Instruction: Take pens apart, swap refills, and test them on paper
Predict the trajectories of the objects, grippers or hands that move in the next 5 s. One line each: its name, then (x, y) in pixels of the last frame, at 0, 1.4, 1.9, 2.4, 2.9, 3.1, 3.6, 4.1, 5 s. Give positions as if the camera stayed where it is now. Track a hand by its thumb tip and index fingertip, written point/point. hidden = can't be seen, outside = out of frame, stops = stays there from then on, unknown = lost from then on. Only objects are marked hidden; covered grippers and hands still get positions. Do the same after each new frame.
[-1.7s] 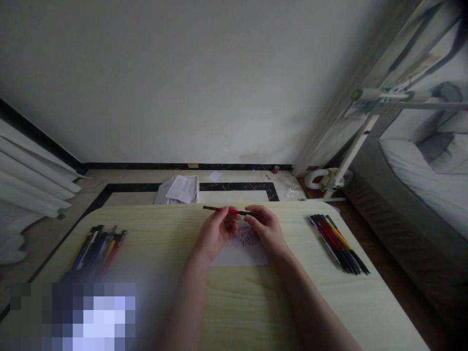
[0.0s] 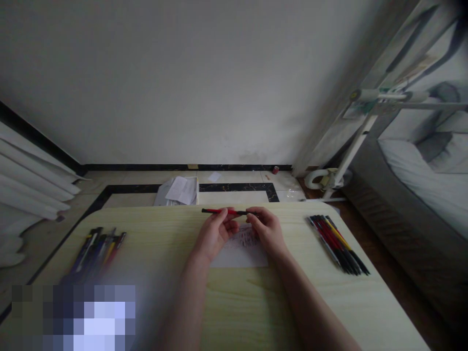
right hand: (250, 215)/(248, 211) (250, 212)/(248, 223) (251, 213)/(249, 225) (251, 213)/(249, 224) (250, 214)/(250, 224) (250, 215)/(250, 224) (249, 215)/(249, 221) (249, 216)/(248, 218) (249, 217)/(248, 217)

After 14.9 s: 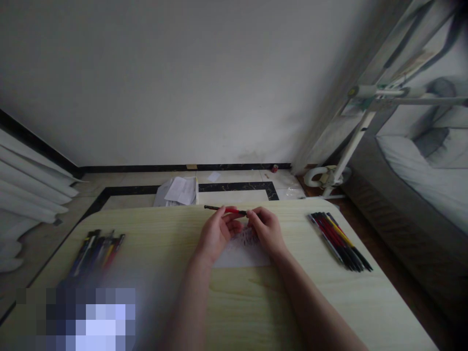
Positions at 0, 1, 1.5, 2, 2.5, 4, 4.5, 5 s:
red pen barrel with black end: (222, 209) (221, 210) (222, 211) (220, 211) (219, 209) (217, 210) (214, 210) (208, 210)
left hand: (225, 207)/(235, 209) (227, 209)/(235, 209) (230, 210)/(235, 209) (232, 212)/(233, 210) (227, 211)/(231, 210) (224, 210)/(228, 210) (222, 209)/(226, 209) (216, 210)/(221, 209)
right hand: (249, 213)/(249, 221) (249, 215)/(249, 213) (250, 216)/(251, 212) (250, 217)/(252, 213) (251, 215)/(253, 213) (252, 214)/(253, 211) (253, 213)/(254, 211) (256, 212)/(257, 211)

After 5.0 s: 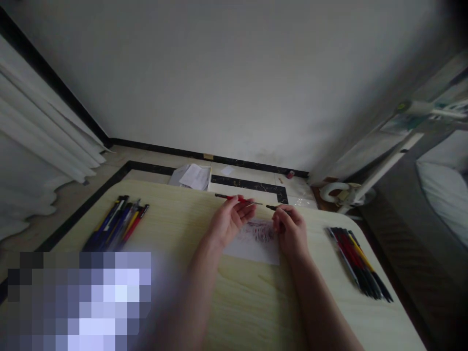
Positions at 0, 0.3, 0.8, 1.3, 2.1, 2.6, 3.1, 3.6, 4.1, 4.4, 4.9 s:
red pen barrel with black end: (231, 198) (225, 195) (223, 192) (215, 191) stops
black pen grip section: (273, 209) (273, 208) (274, 208) (281, 228) (271, 233) (268, 235) (265, 239) (266, 238) (273, 234) (276, 238) (277, 241)
left hand: (238, 199)/(243, 199) (229, 196)/(232, 193) (223, 193)/(227, 190) (215, 191)/(217, 191) (218, 192)/(221, 194) (219, 192)/(222, 194) stops
right hand: (278, 210)/(278, 210) (279, 210)/(280, 213) (279, 206)/(281, 211) (285, 225)/(288, 222) (273, 242)/(272, 225) (269, 241)/(273, 225) (268, 251)/(273, 236) (272, 249)/(277, 243) (274, 240)/(279, 245) (275, 240)/(279, 247) (278, 244)/(281, 249)

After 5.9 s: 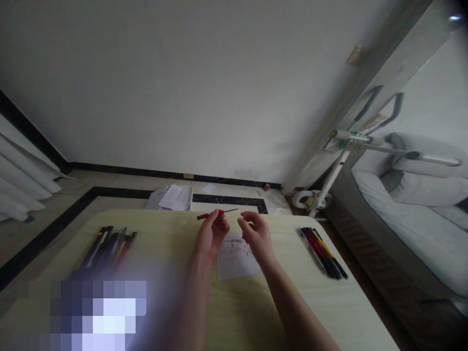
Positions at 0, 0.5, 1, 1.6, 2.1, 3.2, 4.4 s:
left hand: (218, 212)/(220, 212) (223, 213)/(227, 213) (225, 213)/(228, 214) (226, 214)/(228, 213) stops

